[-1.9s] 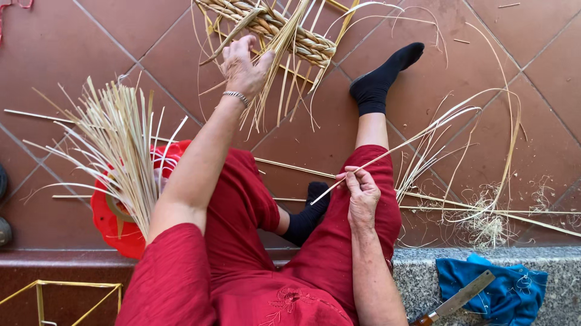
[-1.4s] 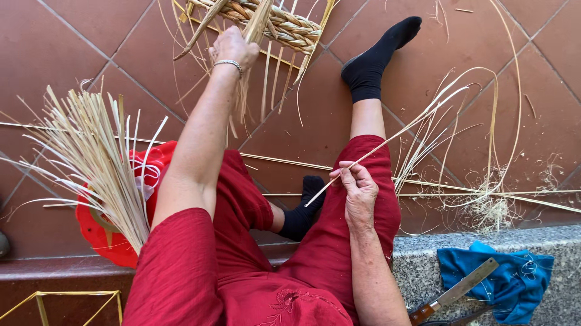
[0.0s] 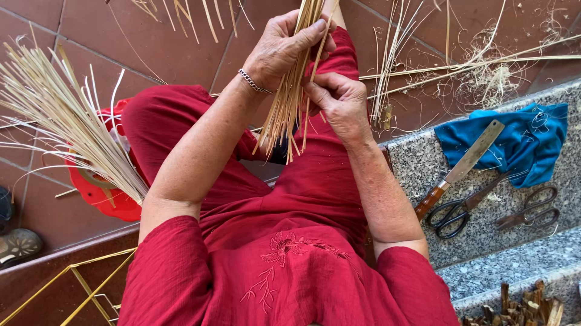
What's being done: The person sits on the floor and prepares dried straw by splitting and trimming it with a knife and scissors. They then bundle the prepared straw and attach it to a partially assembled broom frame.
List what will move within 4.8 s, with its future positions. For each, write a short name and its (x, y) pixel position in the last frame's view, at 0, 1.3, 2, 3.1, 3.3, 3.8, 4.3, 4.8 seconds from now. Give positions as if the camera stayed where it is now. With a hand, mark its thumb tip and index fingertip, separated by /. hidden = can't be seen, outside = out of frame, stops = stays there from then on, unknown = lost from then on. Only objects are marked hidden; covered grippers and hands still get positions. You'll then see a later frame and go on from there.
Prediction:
long bundle of split straw: (295, 63) (390, 61) (348, 88) (276, 124) (270, 124) (252, 129) (284, 118) (314, 85)
large black-handled scissors: (461, 208) (461, 208) (461, 208) (461, 208) (461, 208) (461, 208) (461, 208) (474, 206)
long thin curved straw strand: hidden hidden hidden hidden hidden hidden (469, 80) (388, 120)
left hand: (323, 24)/(328, 27) (280, 122)/(281, 117) (228, 141)/(226, 156) (181, 165)/(173, 160) (207, 175)/(203, 125) (357, 86)/(356, 43) (326, 101)/(328, 100) (315, 93)/(315, 96)
right hand: (308, 84)/(303, 81) (404, 47)/(398, 36) (416, 62)/(406, 46) (308, 104)/(299, 109) (285, 105)/(280, 108) (266, 108)/(277, 96) (262, 139)/(265, 132) (452, 212)/(467, 215)

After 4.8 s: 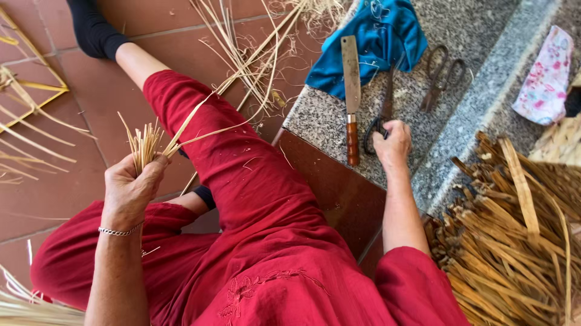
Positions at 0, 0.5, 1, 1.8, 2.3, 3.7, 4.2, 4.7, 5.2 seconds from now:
long bundle of split straw: (143, 161) (120, 157) (116, 170) (130, 176) (120, 174) (109, 175) (94, 179) (118, 177) (116, 172)
large black-handled scissors: (385, 116) (402, 125) (236, 205) (204, 190) (309, 150) (386, 120) stops
long thin curved straw strand: (245, 122) (251, 105) (245, 106) (236, 91) (240, 75) (240, 91) (230, 77) (246, 80) (266, 126)
left hand: (161, 158)/(165, 159) (141, 157)/(145, 156) (134, 168)/(139, 165) (148, 180)/(153, 178) (141, 177)/(142, 166) (131, 174)/(133, 165) (116, 177)/(117, 166) (138, 180)/(140, 177) (136, 169)/(134, 164)
right hand: (376, 132)/(387, 126) (402, 122)/(404, 122) (253, 195)/(225, 210) (201, 192)/(188, 200) (302, 144)/(285, 144) (190, 122)/(174, 114) (162, 131)/(153, 129) (159, 174)/(141, 168) (172, 165)/(158, 151)

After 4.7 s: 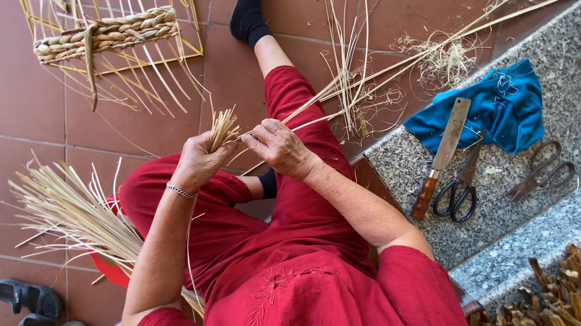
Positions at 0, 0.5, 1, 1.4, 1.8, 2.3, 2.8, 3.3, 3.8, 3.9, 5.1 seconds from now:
long bundle of split straw: (220, 134) (223, 130) (241, 141) (247, 144) (252, 155) (252, 152) (257, 154) (253, 151) (253, 149) (250, 148) (229, 121)
small bunch of straw offcuts: (345, 72) (345, 72) (345, 72) (345, 72) (345, 72) (356, 57) (424, 8) outside outside (250, 0) (270, 9)
long thin curved straw strand: (359, 95) (360, 142) (375, 135) (377, 128) (359, 127) (356, 119) (361, 125) (356, 106) (345, 46) (343, 47) (372, 95)
left hand: (233, 143)/(235, 141) (238, 133)/(237, 129) (255, 152)/(258, 139) (260, 154)/(264, 148) (261, 167)/(267, 163) (261, 164)/(267, 161) (265, 165)/(270, 162) (261, 163)/(270, 152) (259, 159)/(264, 156) (258, 157)/(263, 153) (243, 135)/(244, 135)
right hand: (255, 145)/(245, 134) (267, 142)/(261, 126) (268, 137)/(260, 133) (289, 115)/(283, 110) (346, 93)/(352, 91) (345, 81)/(347, 79) (369, 19)/(370, 22) outside (280, 16)/(283, 13) (279, 19)/(282, 17) (434, 30)/(456, 6)

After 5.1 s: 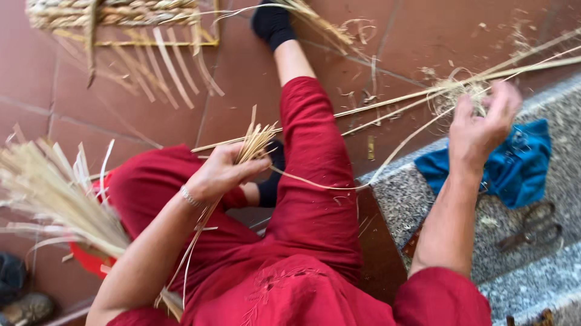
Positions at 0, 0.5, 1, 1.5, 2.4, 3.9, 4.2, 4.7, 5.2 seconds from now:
long bundle of split straw: (252, 148) (225, 163) (240, 156) (269, 137) (100, 238) (202, 199) (303, 159) (366, 121) (377, 127)
long thin curved straw strand: (399, 149) (321, 196) (349, 158) (302, 133) (180, 177) hidden hidden hidden hidden
left hand: (264, 164)/(265, 163) (242, 177)/(246, 166) (254, 169)/(257, 168) (289, 152)/(283, 162) (181, 198)/(184, 200) (204, 174)/(212, 156) (253, 169)/(257, 154) (270, 203)/(275, 202) (258, 209)/(264, 212)
right hand: (468, 96)/(494, 80) (294, 184)/(287, 177) (269, 220)/(261, 216) (232, 262)/(221, 260) (192, 264)/(178, 262) (212, 183)/(194, 190) (342, 118)/(315, 134) (400, 94)/(384, 98) (421, 94)/(395, 98)

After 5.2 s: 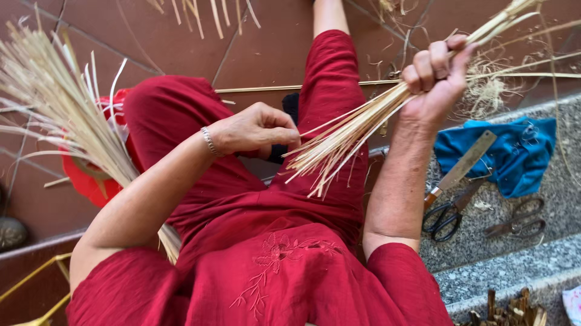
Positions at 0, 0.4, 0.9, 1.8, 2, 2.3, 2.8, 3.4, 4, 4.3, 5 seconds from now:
long bundle of split straw: (422, 81) (404, 86) (393, 83) (281, 128) (263, 131) (238, 135) (279, 105) (261, 123) (245, 129) (246, 135) (256, 136)
large black-handled scissors: (451, 211) (451, 211) (451, 211) (451, 211) (451, 211) (451, 211) (451, 211) (459, 225) (402, 174) (399, 173) (387, 166)
left hand: (290, 136)/(292, 144) (337, 141)/(351, 91) (303, 122)/(297, 136) (178, 167)/(173, 128) (275, 155)/(275, 100) (342, 115)/(327, 108) (336, 89)/(332, 97) (339, 97)/(335, 102) (340, 99)/(337, 107) (340, 98)/(337, 96) (348, 112)/(345, 106)
right hand: (478, 51)/(453, 49) (451, 58)/(429, 54) (412, 58)/(406, 55) (320, 107)/(309, 114) (304, 115)/(295, 118) (277, 115)/(289, 107) (414, 166)/(414, 165) (446, 229)/(465, 234) (419, 191)/(380, 166) (414, 194)/(377, 163) (387, 182)/(370, 152)

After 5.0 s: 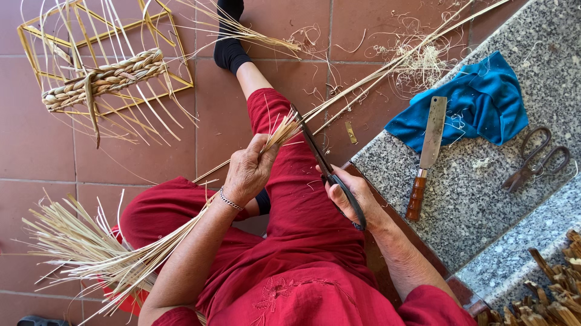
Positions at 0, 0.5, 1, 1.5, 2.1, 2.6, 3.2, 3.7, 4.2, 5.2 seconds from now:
long bundle of split straw: (207, 206) (205, 211) (207, 208) (207, 205) (178, 204) (232, 179) (250, 129) (218, 87) (154, 38) outside
large black-handled scissors: (329, 174) (326, 179) (324, 183) (331, 179) (390, 168) hidden hidden hidden (325, 213) (325, 213)
left hand: (275, 146)/(272, 142) (275, 145)/(273, 142) (279, 146)/(273, 148) (278, 144)/(275, 142) (279, 136)/(283, 132) (321, 135)/(326, 119) (262, 169)/(241, 90) (187, 134)/(181, 132) (218, 116)/(215, 114) (131, 112)/(140, 108)
right hand: (333, 189)/(319, 166) (325, 187)/(318, 175) (331, 187)/(314, 175) (330, 183)/(325, 171) (387, 182)/(402, 157) (286, 194)/(269, 170) (271, 109)/(263, 114) (261, 2)/(268, 32) (81, 122)/(71, 112) outside

